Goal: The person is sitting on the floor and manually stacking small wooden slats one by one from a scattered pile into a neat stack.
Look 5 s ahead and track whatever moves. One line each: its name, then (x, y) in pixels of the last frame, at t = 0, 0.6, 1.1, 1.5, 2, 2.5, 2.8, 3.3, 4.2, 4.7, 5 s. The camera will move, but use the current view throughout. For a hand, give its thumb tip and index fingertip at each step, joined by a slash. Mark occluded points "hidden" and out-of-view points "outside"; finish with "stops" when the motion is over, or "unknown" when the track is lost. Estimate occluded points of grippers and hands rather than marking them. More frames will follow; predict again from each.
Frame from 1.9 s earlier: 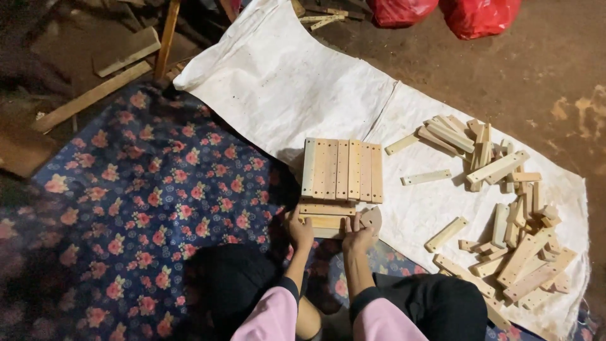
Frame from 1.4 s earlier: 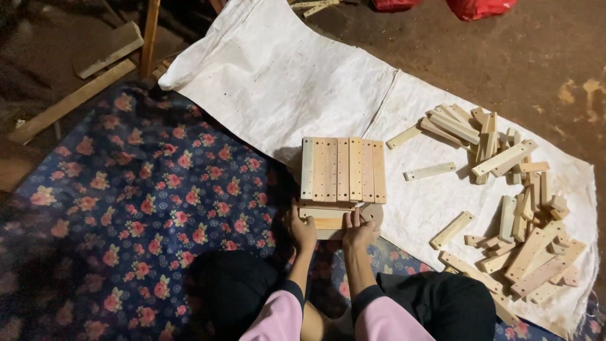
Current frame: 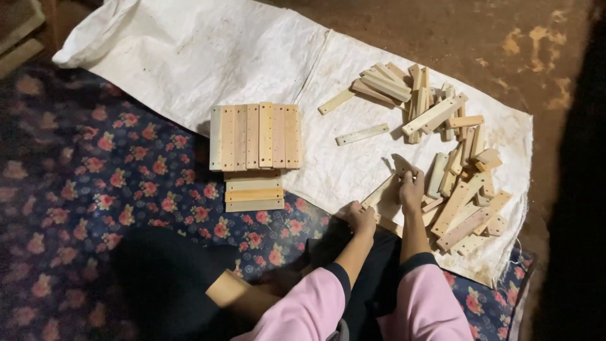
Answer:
piece of sandpaper: (403, 168) (346, 189) (285, 224) (279, 223) (302, 216) (278, 218) (288, 215) (282, 217) (290, 217) (283, 220) (276, 222)
wooden slat with holes: (381, 191) (310, 207) (283, 222) stops
left hand: (371, 210)/(365, 207) (293, 207)/(287, 200) (279, 222)/(276, 211) stops
right hand: (410, 170)/(410, 166) (352, 193)/(354, 191) (285, 238)/(285, 223) (280, 241)/(274, 221) (300, 217)/(295, 219) (280, 239)/(271, 217) (293, 239)/(283, 212) (285, 241)/(278, 213) (287, 219)/(291, 212) (289, 236)/(282, 215) (283, 234)/(275, 216)

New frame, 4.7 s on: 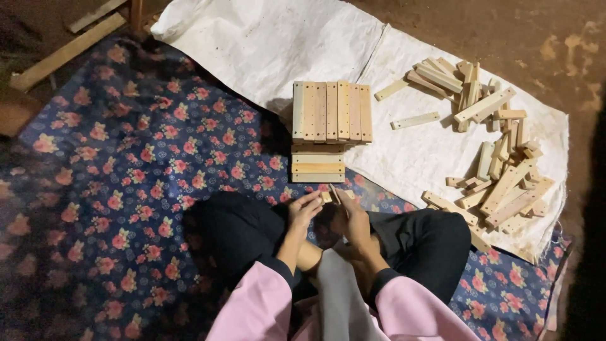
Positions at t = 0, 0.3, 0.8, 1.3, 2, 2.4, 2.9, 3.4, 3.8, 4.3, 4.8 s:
piece of sandpaper: (334, 193) (327, 195) (349, 196) (328, 194) (350, 197) (347, 196) (336, 200) (325, 197) (326, 200) (338, 199) (351, 196)
right hand: (339, 209)/(334, 188) (333, 207)/(327, 190) (346, 208)/(345, 185) (333, 214)/(326, 190) (343, 213)/(347, 191) (336, 214)/(344, 186) (339, 219)/(332, 195) (332, 218)/(321, 193) (333, 225)/(325, 196) (342, 218)/(335, 192) (350, 212)/(348, 190)

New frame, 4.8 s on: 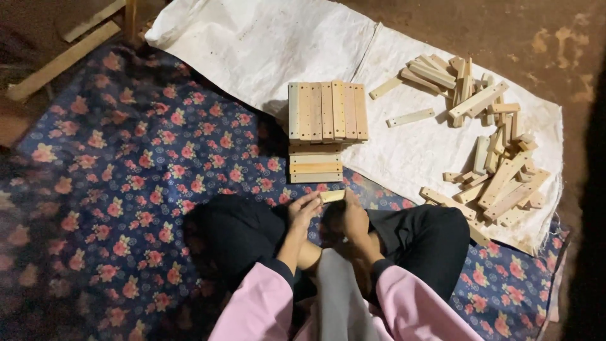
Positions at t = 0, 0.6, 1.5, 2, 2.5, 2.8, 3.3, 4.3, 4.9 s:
piece of sandpaper: (349, 195) (331, 199) (351, 194) (355, 193) (343, 195) (354, 197) (347, 197) (326, 200) (349, 195)
right hand: (349, 211)/(347, 189) (336, 215)/(325, 192) (352, 208)/(346, 186) (355, 206)/(347, 184) (338, 215)/(337, 191) (355, 207)/(350, 189) (330, 218)/(338, 192) (331, 224)/(321, 194) (350, 209)/(347, 185)

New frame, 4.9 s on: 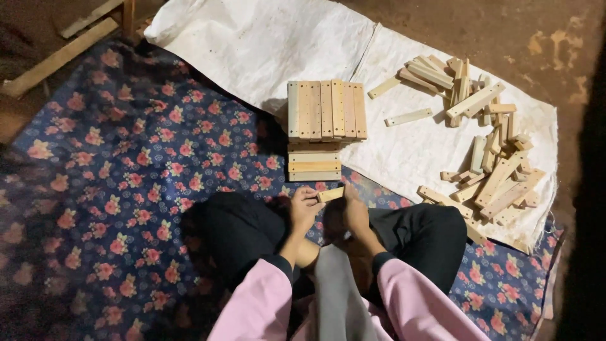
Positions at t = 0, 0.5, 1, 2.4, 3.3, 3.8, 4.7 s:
piece of sandpaper: (349, 192) (349, 191) (338, 193) (328, 196) (335, 197) (338, 194) (330, 198)
right hand: (350, 206)/(347, 182) (350, 206)/(345, 184) (336, 215)/(334, 185) (332, 218)/(322, 190) (332, 216)/(329, 188) (340, 210)/(329, 188) (338, 217)/(322, 190)

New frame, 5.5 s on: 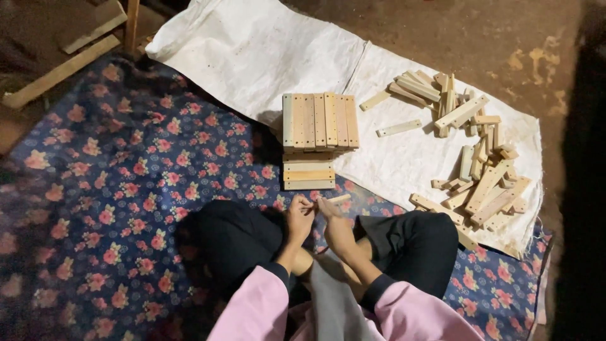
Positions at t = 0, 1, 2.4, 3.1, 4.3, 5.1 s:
piece of sandpaper: (325, 206) (331, 201) (355, 194) (345, 173) (339, 174) (374, 186)
wooden slat with holes: (330, 201) (329, 198) (328, 194) (311, 167) (308, 170) (333, 164)
left hand: (317, 206)/(309, 205) (319, 206)/(309, 204) (311, 197)/(308, 193) (290, 177)/(286, 167) (291, 183)/(277, 170) (358, 195)/(353, 184)
right hand: (331, 224)/(317, 198) (335, 219)/(323, 194) (346, 205)/(348, 197) (343, 177)/(349, 178) (332, 177)/(336, 180) (375, 187)/(377, 189)

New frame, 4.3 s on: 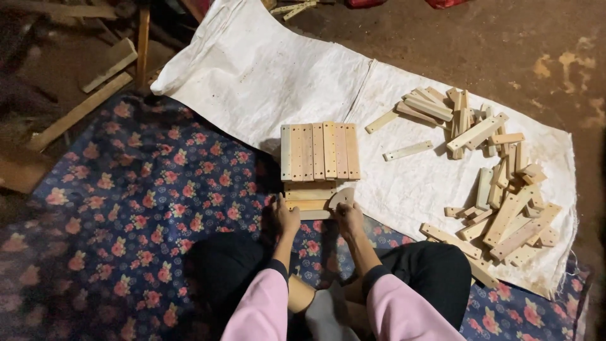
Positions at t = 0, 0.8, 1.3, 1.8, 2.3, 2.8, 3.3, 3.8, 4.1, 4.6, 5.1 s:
piece of sandpaper: (342, 198) (381, 209) (499, 198) (500, 139) (462, 123) (487, 177) (456, 180) (383, 201) (377, 211) (359, 223) (345, 219)
wooden slat with holes: (309, 194) (333, 189) stops
wooden slat with holes: (475, 132) (475, 132) (475, 132) (479, 150) (454, 138) (458, 189) (414, 195) (352, 225) (347, 229) (347, 226) (350, 224)
bunch of wooden slats: (449, 111) (449, 111) (449, 111) (455, 134) (443, 114) (435, 138) stops
left hand: (296, 206)/(281, 192) (361, 220)/(356, 209) (453, 199)/(447, 188) (473, 162)/(452, 151) (449, 158)/(432, 148) (440, 205)/(420, 187) (398, 203)/(383, 194) (335, 226)/(328, 218) stops
right hand: (334, 201)/(339, 203) (382, 210)/(385, 212) (494, 200)/(489, 204) (498, 139)/(496, 148) (460, 124)/(462, 131) (486, 179)/(479, 186) (458, 177)/(449, 184) (386, 203)/(382, 205) (376, 218)/(376, 213) (361, 235)/(355, 214) (350, 240)/(341, 216)

